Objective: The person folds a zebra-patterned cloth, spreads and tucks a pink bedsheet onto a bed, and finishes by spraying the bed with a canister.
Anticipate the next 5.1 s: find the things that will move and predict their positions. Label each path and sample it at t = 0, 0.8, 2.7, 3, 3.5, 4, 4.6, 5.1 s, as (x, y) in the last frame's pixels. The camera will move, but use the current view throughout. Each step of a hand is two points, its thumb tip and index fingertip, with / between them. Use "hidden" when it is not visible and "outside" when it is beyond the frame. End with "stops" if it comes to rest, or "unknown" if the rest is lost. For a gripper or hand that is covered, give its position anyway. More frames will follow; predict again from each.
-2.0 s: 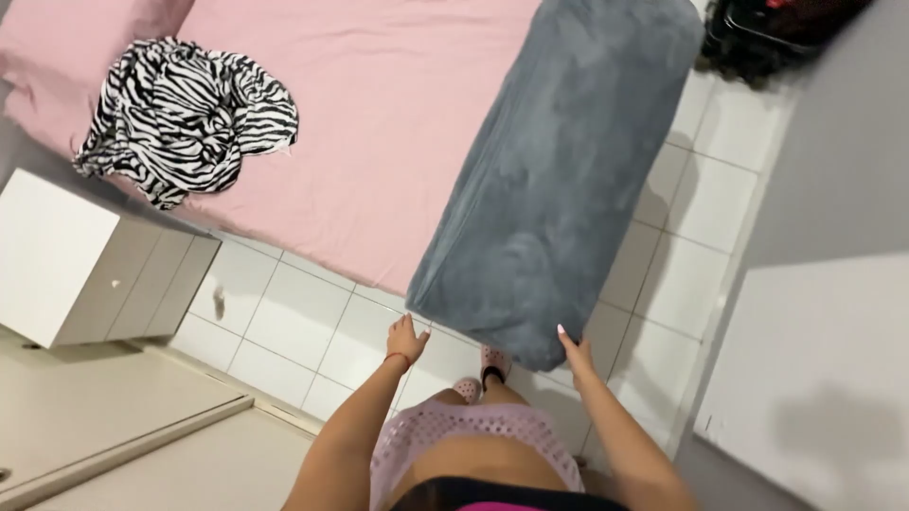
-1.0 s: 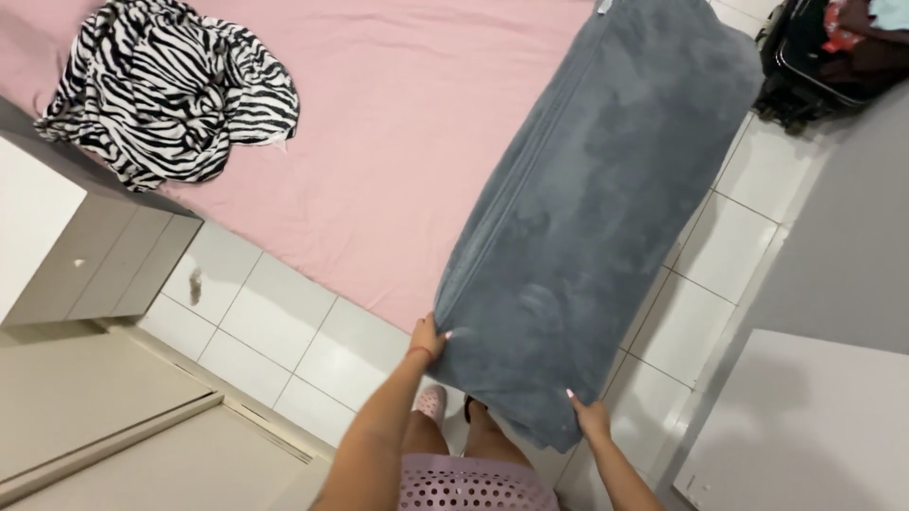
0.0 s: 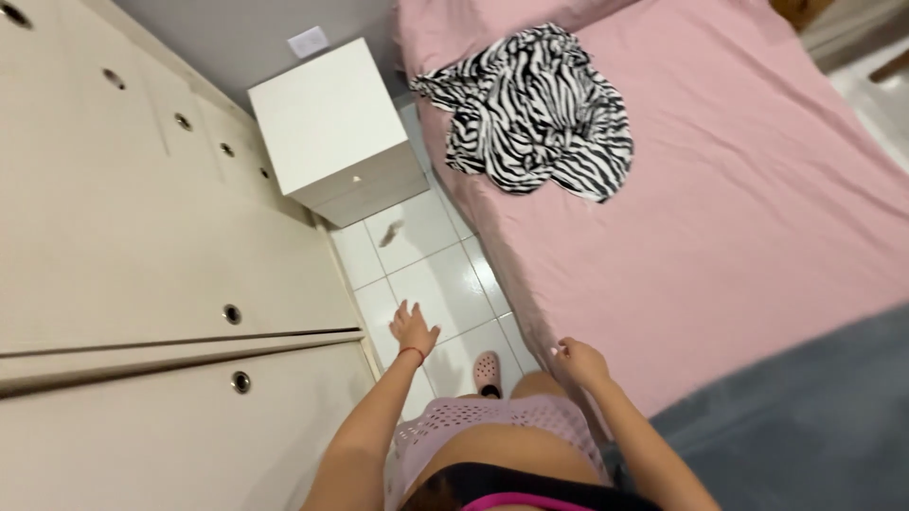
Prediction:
zebra-patterned cloth: (537, 114) (535, 115) (583, 178) (567, 110) (551, 69) (543, 61) stops
left hand: (438, 329)/(416, 306) (454, 135)/(449, 124) (511, 18)/(511, 23) outside (547, 20)/(592, 5) (568, 23)/(588, 10) outside outside
right hand: (559, 353)/(561, 345) (510, 117)/(509, 118) unknown

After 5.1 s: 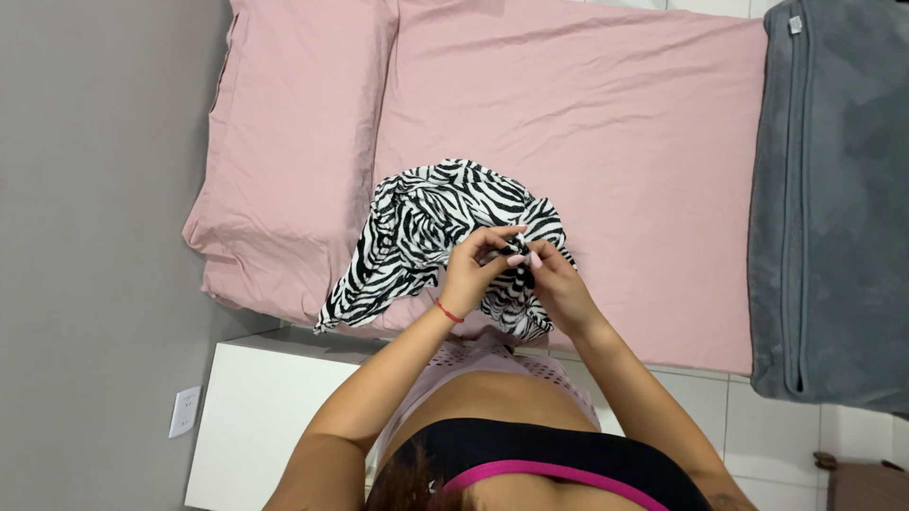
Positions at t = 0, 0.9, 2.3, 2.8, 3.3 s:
zebra-patterned cloth: (440, 238) (455, 244) (523, 270) (549, 277) (602, 264)
left hand: (527, 257)/(511, 251) (559, 298)/(543, 257) (493, 303)/(508, 266) (447, 235)/(450, 230) (491, 137)/(488, 140)
right hand: (531, 255)/(524, 258) (591, 258)/(605, 249) unknown

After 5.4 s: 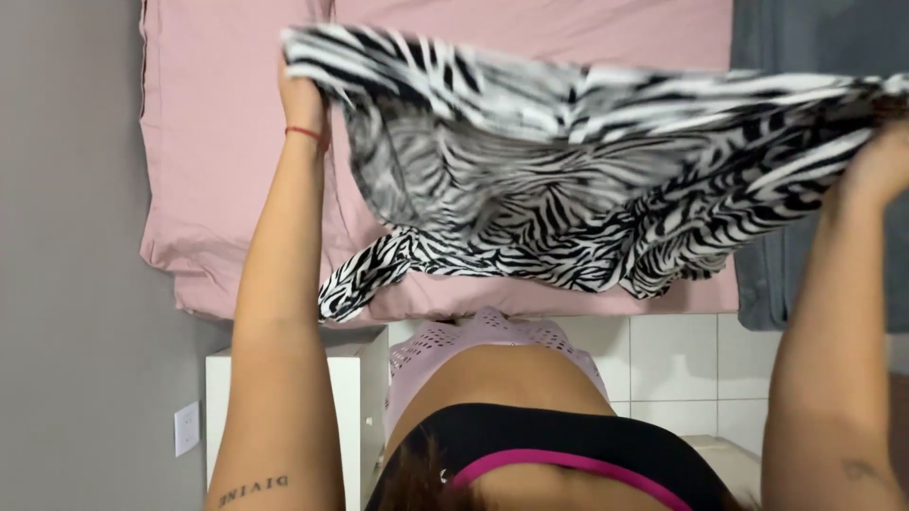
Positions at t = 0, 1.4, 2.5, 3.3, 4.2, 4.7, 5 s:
zebra-patterned cloth: (561, 170) (460, 199) (460, 209) (507, 228) (504, 237) (498, 245) (501, 244)
left hand: (328, 80)/(320, 66) (295, 233)/(301, 223) (391, 228)/(389, 205) (443, 193)/(453, 199) (438, 239)/(427, 209) (401, 234)/(400, 200) (409, 221)/(416, 199)
right hand: (872, 116)/(882, 107) (385, 292)/(380, 273) (458, 211)/(467, 184) (448, 273)/(443, 276) (420, 222)/(426, 232) (438, 222)/(431, 209) (439, 212)/(441, 206)

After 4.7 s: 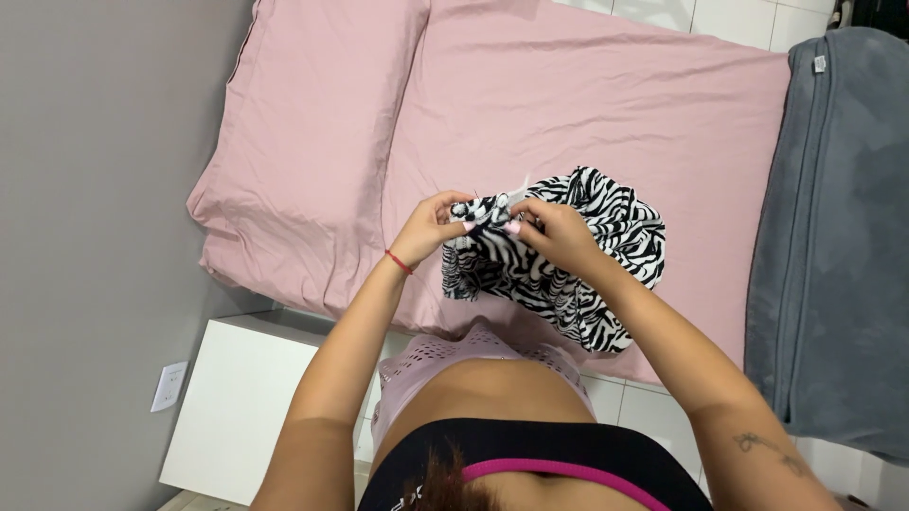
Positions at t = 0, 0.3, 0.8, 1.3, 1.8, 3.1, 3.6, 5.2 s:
zebra-patterned cloth: (561, 258) (565, 257) (572, 258) (569, 259) (567, 257) (581, 224) (582, 253) (566, 231)
left hand: (473, 228)/(479, 198) (485, 218)/(495, 200) (490, 217)/(505, 216) (509, 222)/(514, 186) (511, 234)/(492, 213) (351, 220)/(352, 209) (562, 202)/(560, 194) (335, 9)/(335, 2)
right hand: (513, 224)/(508, 212) (517, 215)/(519, 211) (505, 221)/(513, 214) (505, 218)/(513, 180) (568, 177)/(579, 173) (723, 141)/(728, 148) (565, 196)/(577, 178) outside

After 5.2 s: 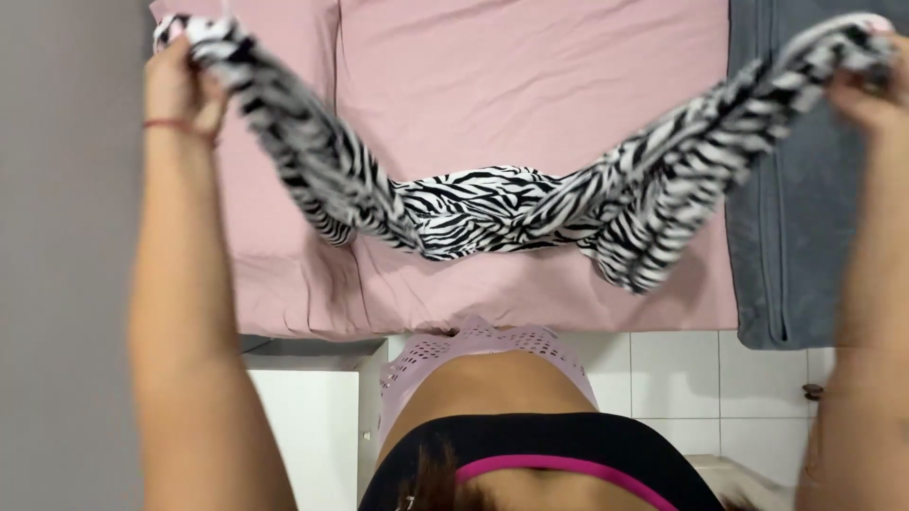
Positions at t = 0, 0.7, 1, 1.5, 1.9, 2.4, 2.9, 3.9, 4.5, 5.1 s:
zebra-patterned cloth: (511, 210) (517, 209) (514, 211) (524, 212) (508, 222) (501, 231) (508, 228) (448, 244) (402, 279) (438, 275)
left hand: (202, 37)/(200, 30) (524, 183)/(526, 177) (524, 194)/(524, 185) (477, 179)/(483, 174) (523, 210)/(522, 203) (515, 226)/(503, 213) (510, 218)/(492, 214) (356, 270)/(338, 246) (197, 374)/(173, 349) (307, 385)/(304, 369)
right hand: (849, 37)/(851, 30) (539, 162)/(537, 159) (535, 179)/(530, 171) (585, 157)/(575, 157) (535, 183)/(533, 182) (522, 194)/(522, 171) (517, 214)/(506, 190) (480, 287)/(495, 298) (561, 258)/(568, 254) (600, 239)/(610, 244)

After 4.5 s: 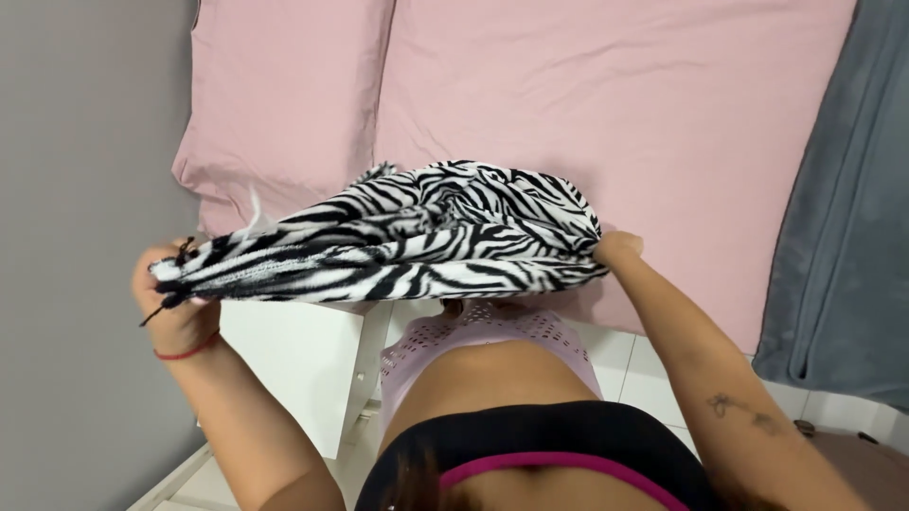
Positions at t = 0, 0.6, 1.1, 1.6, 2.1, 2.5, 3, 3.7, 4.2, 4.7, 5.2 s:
zebra-patterned cloth: (433, 238) (468, 240) (450, 237) (452, 237) (452, 238) (450, 239) (435, 254) (432, 253) (443, 247) (449, 252) (438, 249)
left hand: (213, 297)/(191, 266) (321, 329)/(320, 311) (341, 336)/(336, 319) (343, 346)/(330, 330) (347, 340)/(334, 325) (342, 343)/(327, 329) (279, 399)/(266, 373) (312, 388)/(295, 364) (323, 378)/(304, 357) (330, 369)/(312, 347) (327, 366)/(320, 347)
right hand: (598, 249)/(605, 246) (642, 237)/(650, 244) (537, 245)/(550, 231) (541, 221)/(542, 224) (498, 261)/(524, 233) (519, 255)/(520, 238) (569, 209)/(569, 204) (559, 221)/(559, 207) (566, 189)/(574, 177) (576, 249)/(578, 247) (528, 210)/(529, 214)

